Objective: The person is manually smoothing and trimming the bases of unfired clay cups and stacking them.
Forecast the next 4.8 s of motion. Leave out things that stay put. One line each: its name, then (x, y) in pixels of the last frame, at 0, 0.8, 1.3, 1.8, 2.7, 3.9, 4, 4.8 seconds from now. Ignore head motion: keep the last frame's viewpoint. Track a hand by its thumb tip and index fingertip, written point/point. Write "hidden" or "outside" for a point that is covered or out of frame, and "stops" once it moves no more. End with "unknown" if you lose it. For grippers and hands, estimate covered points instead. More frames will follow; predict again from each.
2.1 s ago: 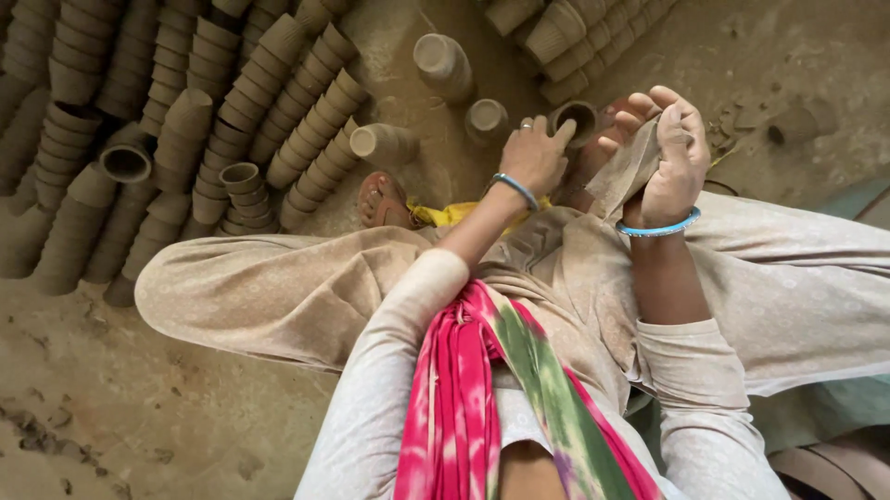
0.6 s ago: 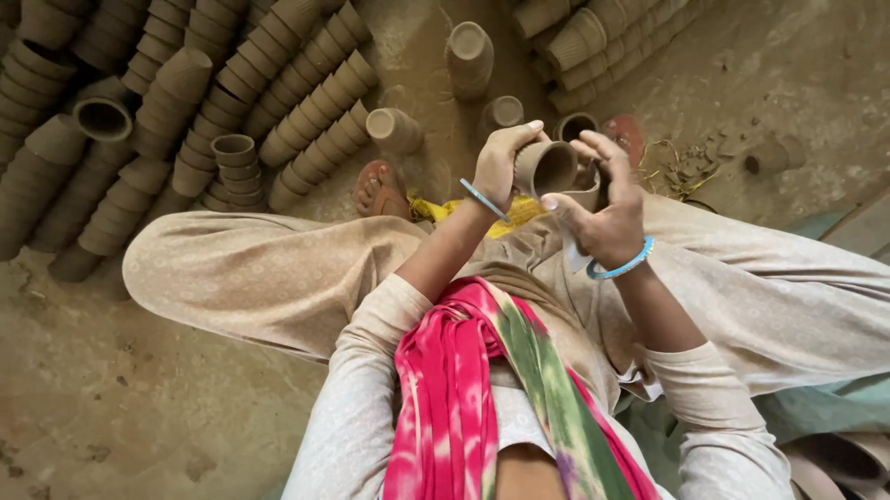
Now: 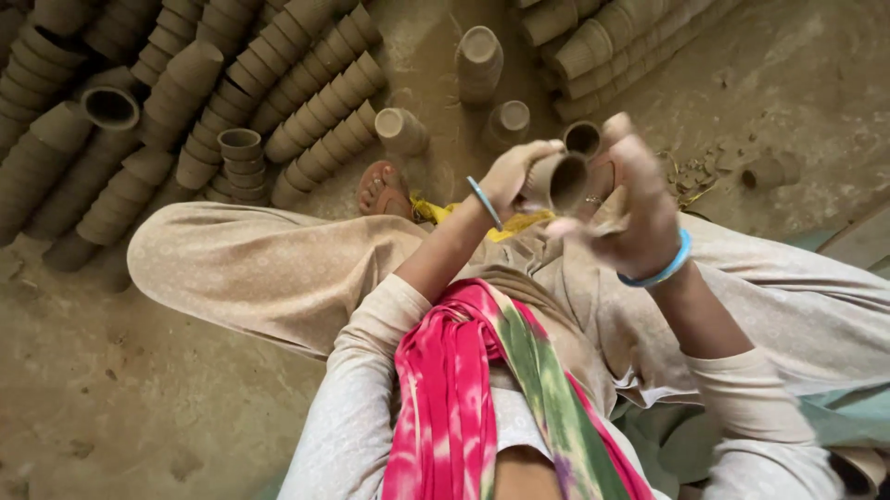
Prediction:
clay-stained smoothing sheet: (606, 215) (560, 207) (561, 209) (558, 195) (555, 176) (645, 198) (659, 199) (666, 204)
unfired clay cup: (558, 182) (541, 198) (560, 192) (546, 198) (538, 212) (520, 113) stops
left hand: (554, 141)/(568, 159) (556, 166)/(548, 168) (556, 174)/(548, 177) (546, 178)/(550, 184) (530, 171)/(545, 190) (577, 149)/(581, 126) (583, 175)/(590, 146) (577, 172)/(582, 127)
right hand: (559, 234)/(590, 172) (580, 161)/(568, 129) (555, 199)/(577, 133) (513, 234)/(521, 170) (561, 140)/(520, 151) (701, 142)/(654, 135) (723, 146)/(673, 127) (734, 158)/(682, 137)

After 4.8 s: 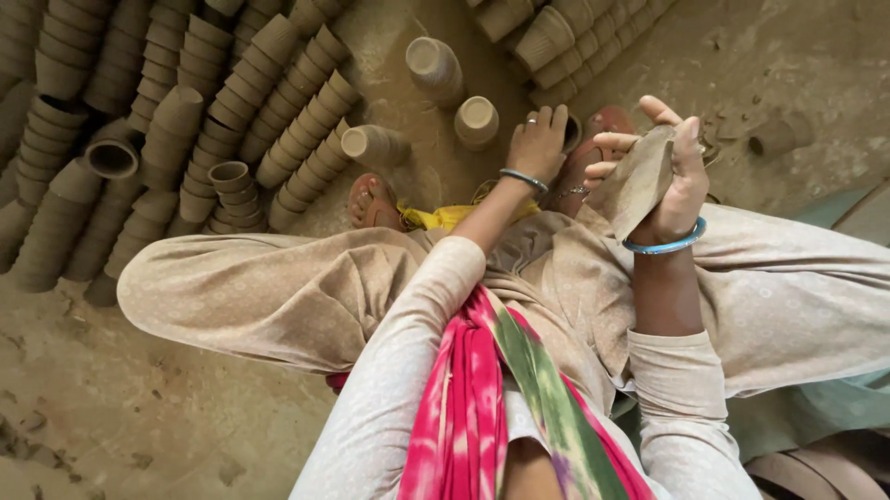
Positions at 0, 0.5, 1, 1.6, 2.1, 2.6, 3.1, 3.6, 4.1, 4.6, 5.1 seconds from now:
clay-stained smoothing sheet: (640, 181) (657, 176) (521, 220) (496, 183) (521, 197) (497, 196) (535, 190) (563, 185) (548, 186) (567, 182) (581, 233)
unfired clay cup: (566, 132) (562, 148) (538, 189) (521, 173) (498, 194) (501, 184) (486, 196) (337, 106) (357, 121) (341, 141) (341, 141)
unfired clay cup: hidden hidden (545, 119) (545, 119) (545, 119) (545, 119) (545, 119) (545, 119) (545, 119) (542, 129) (501, 176)
left hand: (563, 151)/(560, 103) (553, 146)/(553, 94) (554, 172)/(566, 156) (504, 143)/(514, 155) (494, 159)/(484, 169) (500, 152)/(509, 162) (467, 152)/(499, 168) (356, 105)/(327, 83) (369, 114)/(351, 103) (392, 107)/(392, 106) (531, 196)/(512, 128)
right hand: (703, 123)/(649, 106) (769, 120)/(717, 92) (494, 241)/(482, 182) (474, 193)/(483, 125) (520, 139)/(501, 112) (482, 144)/(486, 105) (510, 144)/(500, 155) (543, 130)/(560, 108) (515, 167)/(548, 122) (532, 164)/(559, 126) (545, 211)/(547, 172)

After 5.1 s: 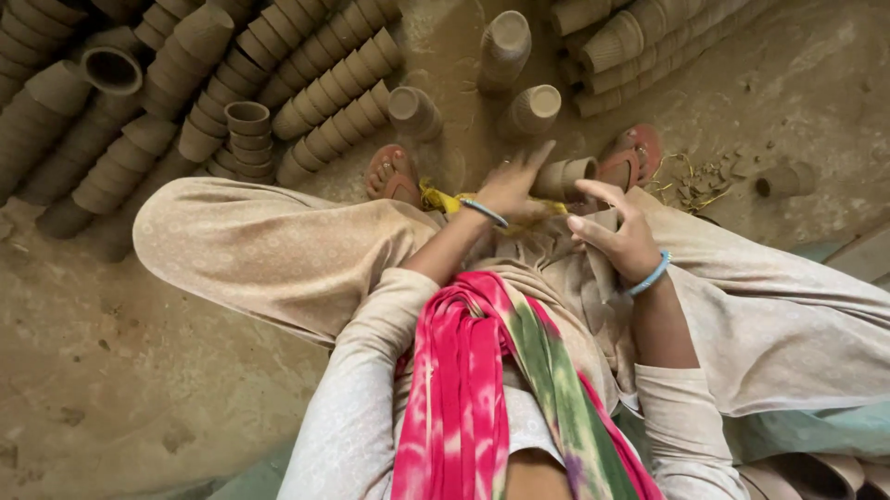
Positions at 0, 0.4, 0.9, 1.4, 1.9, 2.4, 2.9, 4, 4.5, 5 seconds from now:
clay-stained smoothing sheet: (602, 250) (621, 216) (612, 203) (599, 184) (575, 190) (554, 196) (536, 200) (586, 178) (569, 168) (555, 159)
unfired clay cup: (559, 179) (551, 180) (543, 182) (522, 170) (525, 188) (525, 189) (524, 192) (505, 171) (536, 186) (576, 204)
unfired clay cup: (581, 176) (583, 171) (606, 148) (599, 150) (590, 154) stops
left hand: (548, 207)/(544, 138) (549, 212)/(549, 152) (537, 177)/(559, 167) (514, 118)/(531, 143) (525, 151)/(542, 162) (533, 189)/(541, 174) (520, 155)/(526, 151) (482, 132)/(500, 135) (519, 173)/(521, 167) (541, 180)/(530, 180)
right hand: (574, 223)/(577, 187) (616, 167)/(596, 151) (564, 167)/(581, 138) (572, 145)/(632, 65) (485, 211)/(502, 151) (487, 235)/(484, 186) (548, 143)/(531, 116) (610, 122)/(610, 66) (494, 208)/(515, 145) (535, 141)/(498, 128)

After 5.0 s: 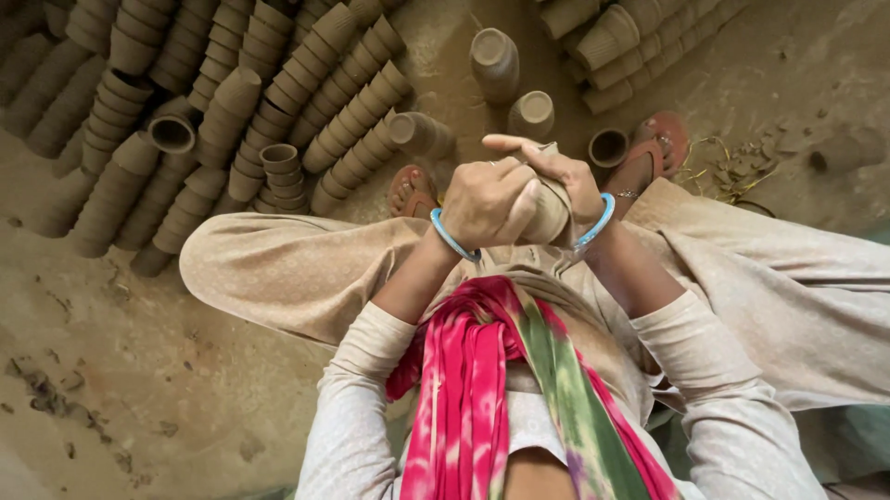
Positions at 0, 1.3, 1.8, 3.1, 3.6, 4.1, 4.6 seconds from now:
clay-stained smoothing sheet: (553, 160) hidden (572, 238) hidden (526, 185) (518, 190) (554, 215)
unfired clay cup: (545, 210) (544, 102) (545, 113) stops
unfired clay cup: (608, 149) (608, 149) (558, 167) (531, 191) (512, 176) (509, 194) (504, 135)
left hand: (533, 184)/(524, 185) (566, 114)/(559, 79) (545, 159)/(550, 147) (530, 196)/(535, 182) (495, 164)/(504, 150) (485, 169)/(498, 166) (473, 110)/(486, 106)
right hand: (530, 144)/(493, 136) (565, 193)/(593, 170) (544, 259)/(540, 197) (480, 251)/(465, 209) (522, 133)/(502, 102) (490, 146)/(486, 107) (518, 210)/(517, 183)

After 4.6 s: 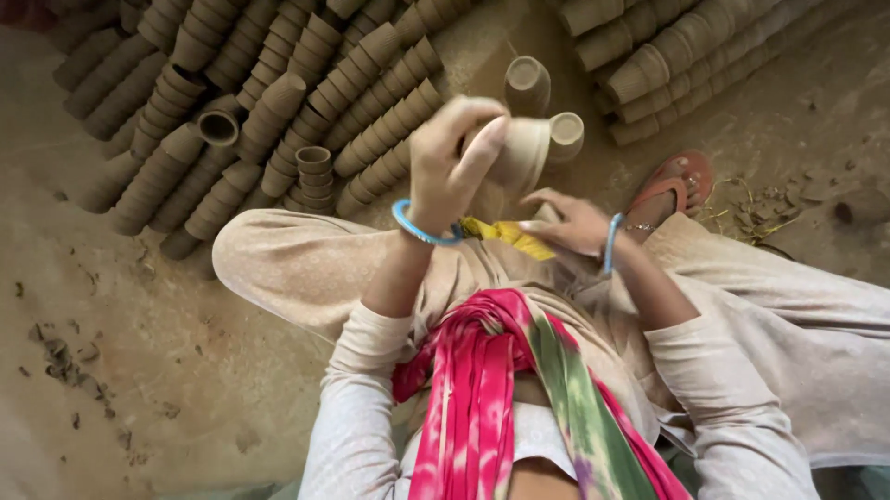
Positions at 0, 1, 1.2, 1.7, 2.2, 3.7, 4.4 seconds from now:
unfired clay cup: (515, 153) (594, 139) (598, 154) (604, 135) outside (496, 139) (589, 284)
stack of nested clay cups: (560, 143) (597, 158) (591, 161) (597, 152) (618, 52) (512, 104) (566, 202)
stack of nested clay cups: (527, 86) (527, 86) (527, 86) (527, 86) hidden (534, 72) (549, 103)
left hand: (489, 122)/(501, 121) (597, 145)/(618, 106) (601, 159)/(610, 105) (625, 147)/(596, 78) (697, 91)/outside (529, 161)/(482, 76) (600, 317)/(625, 275)
right hand: (522, 227)/(523, 203) (571, 147)/(566, 136) (561, 142)/(556, 128) (571, 142)/(566, 115) (549, 89)/(542, 43) (557, 46)/(538, 69) (555, 55)/(546, 57)

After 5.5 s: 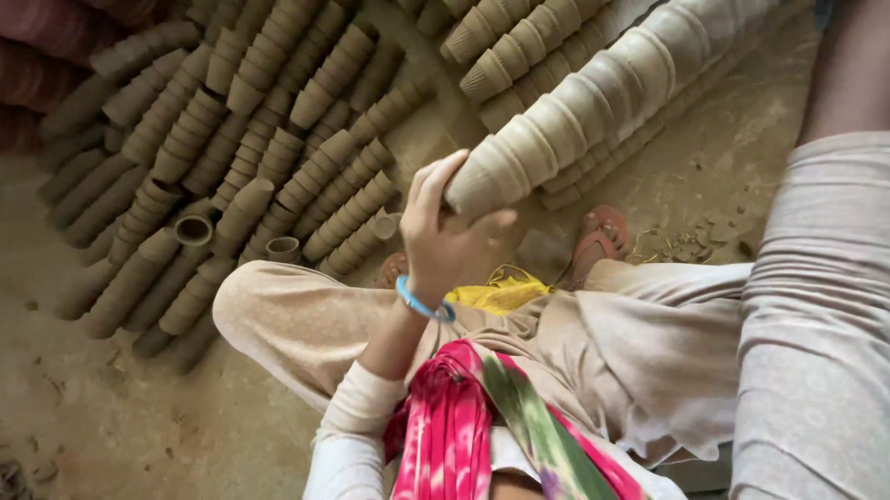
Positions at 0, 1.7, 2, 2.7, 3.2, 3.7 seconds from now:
unfired clay cup: (476, 187) (526, 185) (524, 179) (473, 149) stops
stack of nested clay cups: (563, 125) (596, 133) (596, 125) (519, 102) stops
stack of nested clay cups: (695, 35) (728, 15) (731, 2) (564, 17) stops
short stack of nested clay cups: (391, 228) (391, 228) (391, 228) (383, 255) (379, 270) (385, 244)
left hand: (515, 213)/(461, 153) (541, 176)/(519, 163) (538, 177)/(518, 162) (429, 206)/(406, 190) (384, 275)/(374, 250) (385, 290)/(391, 258)
right hand: (681, 38)/(659, 44) outside outside unknown

